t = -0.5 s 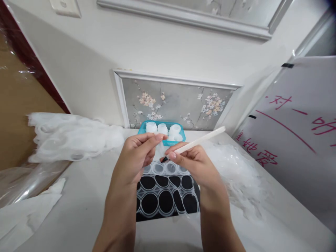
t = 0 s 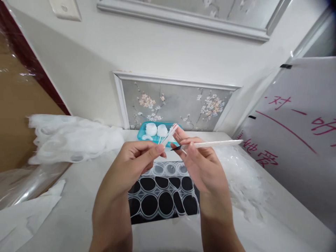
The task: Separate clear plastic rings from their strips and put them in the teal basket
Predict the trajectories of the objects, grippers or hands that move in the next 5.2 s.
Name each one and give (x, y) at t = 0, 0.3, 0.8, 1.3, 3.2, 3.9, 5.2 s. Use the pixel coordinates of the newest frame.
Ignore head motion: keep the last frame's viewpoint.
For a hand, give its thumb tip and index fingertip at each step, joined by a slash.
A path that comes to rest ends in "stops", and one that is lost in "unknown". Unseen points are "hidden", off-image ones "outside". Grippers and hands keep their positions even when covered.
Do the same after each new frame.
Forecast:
white-handled craft knife: (207, 145) (211, 141) (198, 147) (197, 142) (198, 143) (210, 162) (218, 174)
clear plastic ring: (169, 136) (169, 147) (164, 149) (168, 146) (164, 144) (161, 142) (150, 154)
left hand: (163, 146)/(164, 159) (165, 150)/(166, 162) (164, 147)/(165, 159) (162, 156)/(164, 171) (162, 148)/(163, 146) (154, 137)/(165, 136) (148, 145)/(149, 152)
right hand: (188, 143)/(184, 143) (189, 142)/(184, 143) (178, 155)/(174, 158) (188, 144)/(184, 148) (185, 142)/(184, 143) (167, 172)/(160, 168) (164, 191)/(156, 188)

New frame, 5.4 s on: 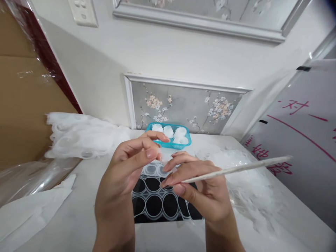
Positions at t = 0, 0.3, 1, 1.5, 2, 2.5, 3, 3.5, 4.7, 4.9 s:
white-handled craft knife: (223, 172) (218, 174) (222, 172) (220, 151) (217, 145) (215, 143) (215, 142) (212, 143) (219, 140) (218, 140)
clear plastic ring: (160, 155) (155, 157) (154, 157) (174, 142) (178, 142) (179, 144) (184, 147) (183, 152) (156, 139) (154, 138)
left hand: (156, 149)/(161, 162) (150, 148)/(156, 165) (146, 142)/(150, 160) (163, 143)/(172, 131) (161, 145)/(171, 134) (161, 146)/(171, 138) (176, 159)/(174, 162) (175, 162)/(178, 168) unknown
right hand: (173, 189)/(166, 186) (168, 190)/(161, 188) (170, 190)/(164, 188) (199, 159)/(196, 160) (203, 145)/(202, 147) (205, 143)/(203, 146) (208, 137)/(205, 139) (201, 140)/(198, 142) (211, 133)/(209, 134) (211, 133)/(209, 133)

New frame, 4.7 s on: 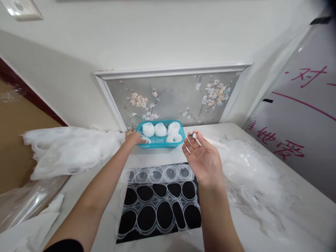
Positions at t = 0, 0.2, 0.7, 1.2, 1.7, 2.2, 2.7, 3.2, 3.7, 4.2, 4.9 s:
white-handled craft knife: (209, 141) (208, 141) (207, 142) (218, 189) (229, 235) (201, 176) (205, 150) (147, 185) (147, 197) (169, 170) (159, 224)
clear plastic sheet of die-cut rings: (160, 200) (160, 200) (160, 200) (164, 205) (169, 231) (171, 217) (170, 204) stops
right hand: (198, 134)/(197, 134) (198, 133)/(196, 133) (198, 135)/(191, 137) unknown

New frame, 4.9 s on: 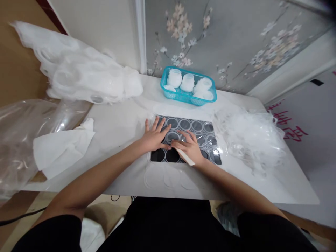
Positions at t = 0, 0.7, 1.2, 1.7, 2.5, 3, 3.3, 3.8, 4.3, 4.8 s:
white-handled craft knife: (183, 155) (211, 134) (202, 139) (202, 139) (200, 139) (200, 138) (201, 137) (201, 137) (184, 122) (197, 118)
translucent plastic oval cutout: (172, 138) (172, 138) (169, 120) hidden hidden hidden hidden hidden hidden hidden
left hand: (172, 147)/(170, 125) (173, 141)/(176, 136) (168, 118)/(167, 119) unknown
right hand: (175, 143)/(171, 143) (194, 134)/(190, 135) (187, 139)/(184, 140) (187, 138)/(185, 141) (186, 140)/(183, 138) (185, 140)/(183, 138) (185, 140)/(183, 138) (184, 138)/(182, 137) (176, 123)/(173, 125) (192, 118)/(190, 122)

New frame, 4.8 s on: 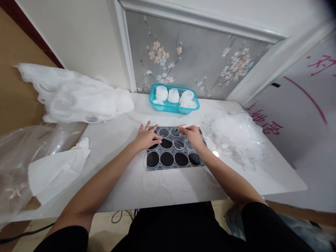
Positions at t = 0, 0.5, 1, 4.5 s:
white-handled craft knife: (185, 126) (232, 140) (194, 145) (210, 141)
left hand: (161, 142)/(163, 137) (164, 145)/(164, 135) (174, 156)/(177, 153) (193, 171)/(193, 160)
right hand: (181, 126)/(180, 130) (214, 137)/(211, 137) (183, 147)/(180, 148) (197, 143)/(194, 145)

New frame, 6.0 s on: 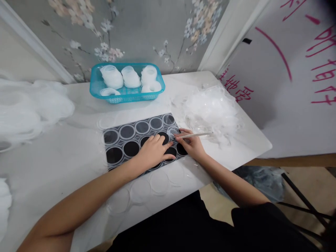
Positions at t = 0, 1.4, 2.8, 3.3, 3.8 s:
white-handled craft knife: (193, 135) (187, 137) (172, 141) (176, 143) (173, 142)
left hand: (174, 157)/(171, 142) (175, 159)/(172, 142) (164, 169)/(159, 148) stops
right hand: (177, 138)/(174, 137) (178, 138)/(176, 138) (162, 144)/(160, 145) stops

